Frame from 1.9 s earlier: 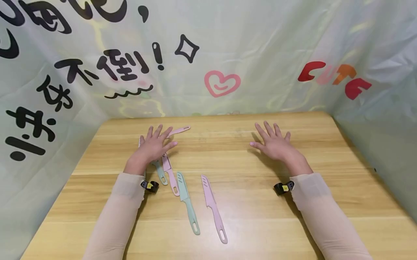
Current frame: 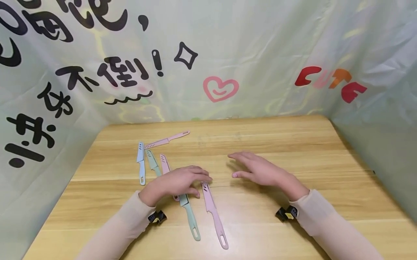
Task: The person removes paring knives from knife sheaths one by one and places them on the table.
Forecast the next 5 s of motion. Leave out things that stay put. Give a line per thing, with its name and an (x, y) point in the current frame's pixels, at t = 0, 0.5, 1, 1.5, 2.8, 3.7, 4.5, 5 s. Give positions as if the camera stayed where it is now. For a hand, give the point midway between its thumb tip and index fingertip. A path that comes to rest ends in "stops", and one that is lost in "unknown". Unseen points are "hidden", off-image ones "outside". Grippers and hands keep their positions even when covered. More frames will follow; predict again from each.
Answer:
pink-handled paring knife: (216, 218) (216, 218) (216, 218) (216, 216) (220, 194) (221, 183) (223, 180) (222, 173)
pink knife sheath: (208, 196) (208, 196) (208, 201) (207, 203) (205, 190) (205, 182) (207, 177) (205, 170)
left hand: (209, 190) (210, 194) (213, 200) (210, 202) (208, 190) (210, 183) (211, 179) (206, 167)
right hand: (234, 165) (229, 173) (229, 182) (229, 187) (231, 205) (230, 188) (228, 185) (227, 178)

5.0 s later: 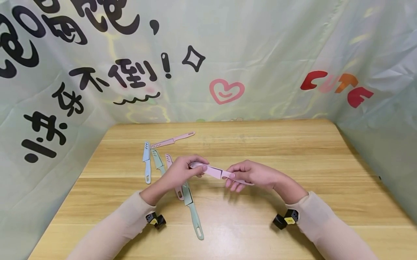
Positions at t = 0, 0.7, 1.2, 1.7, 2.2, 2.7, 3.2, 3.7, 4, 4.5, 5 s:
pink knife sheath: (210, 170) (207, 164) (204, 164) (202, 167) stops
left hand: (211, 167) (204, 159) (202, 155) (203, 157) (202, 159) (202, 160) stops
right hand: (231, 179) (228, 174) (224, 174) (222, 176) (221, 177) (221, 177) (221, 178) (223, 179) (224, 179) (226, 179) (229, 177)

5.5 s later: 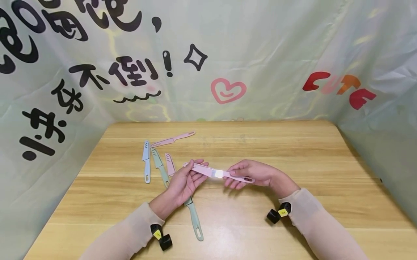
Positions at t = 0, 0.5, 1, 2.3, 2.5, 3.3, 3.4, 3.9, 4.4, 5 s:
pink-handled paring knife: (226, 174) (229, 174) (231, 173) (236, 170) (237, 170) (239, 168) (241, 166) (244, 161) (249, 153) (254, 150)
pink knife sheath: (200, 169) (199, 169) (198, 167) (195, 164) (194, 164) (193, 163) (193, 163) (194, 162) (197, 161) (205, 157)
left hand: (200, 161) (199, 161) (197, 159) (193, 157) (193, 156) (191, 156) (191, 156) (193, 154) (198, 154) (207, 152)
right hand: (231, 178) (234, 179) (236, 177) (242, 174) (242, 174) (247, 171) (248, 170) (250, 164) (253, 156) (257, 153)

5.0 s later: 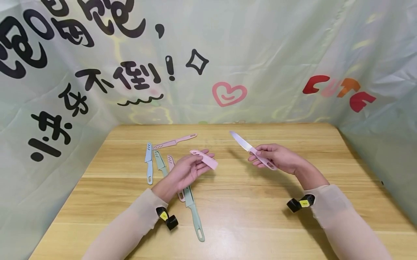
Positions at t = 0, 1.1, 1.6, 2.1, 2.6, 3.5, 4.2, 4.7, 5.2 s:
pink-handled paring knife: (254, 152) (263, 144) (264, 144) (265, 142) (265, 144) (268, 147) (269, 149) (271, 149) (275, 148)
pink knife sheath: (207, 159) (222, 151) (226, 149) (230, 148) (238, 147) (251, 152) (259, 156) (264, 158) (267, 157)
left hand: (208, 154) (224, 147) (229, 145) (231, 143) (241, 143) (255, 148) (263, 154) (268, 155) (272, 154)
right hand: (257, 155) (266, 146) (268, 145) (268, 145) (269, 146) (272, 149) (272, 151) (275, 152) (279, 150)

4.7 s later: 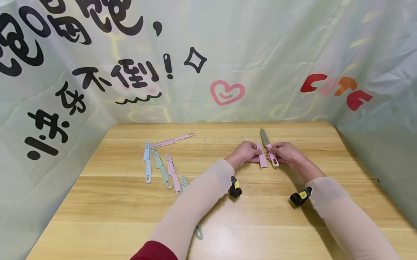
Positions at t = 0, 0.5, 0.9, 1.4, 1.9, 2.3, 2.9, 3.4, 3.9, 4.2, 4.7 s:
right hand: (273, 150) (277, 148) (276, 149) (279, 148) (278, 149) (278, 150) (279, 150) (278, 149) (278, 151) (278, 150) (278, 142)

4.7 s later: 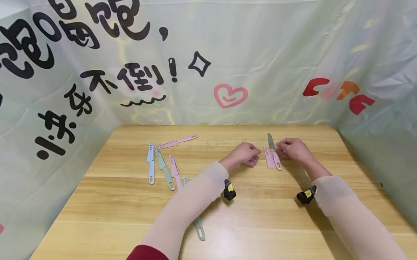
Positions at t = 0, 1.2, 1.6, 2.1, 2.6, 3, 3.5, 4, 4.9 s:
green paring knife in sheath: (193, 207) (193, 207) (193, 207) (193, 207) (193, 207) (193, 207) (193, 207) (194, 208) (202, 206)
left hand: (264, 154) (233, 148) (223, 149) (214, 158) (204, 174) (199, 187) (195, 195) (195, 197) (198, 194)
right hand: (280, 145) (258, 147) (252, 150) (243, 160) (230, 173) (222, 182) (210, 195) (206, 206) (210, 211)

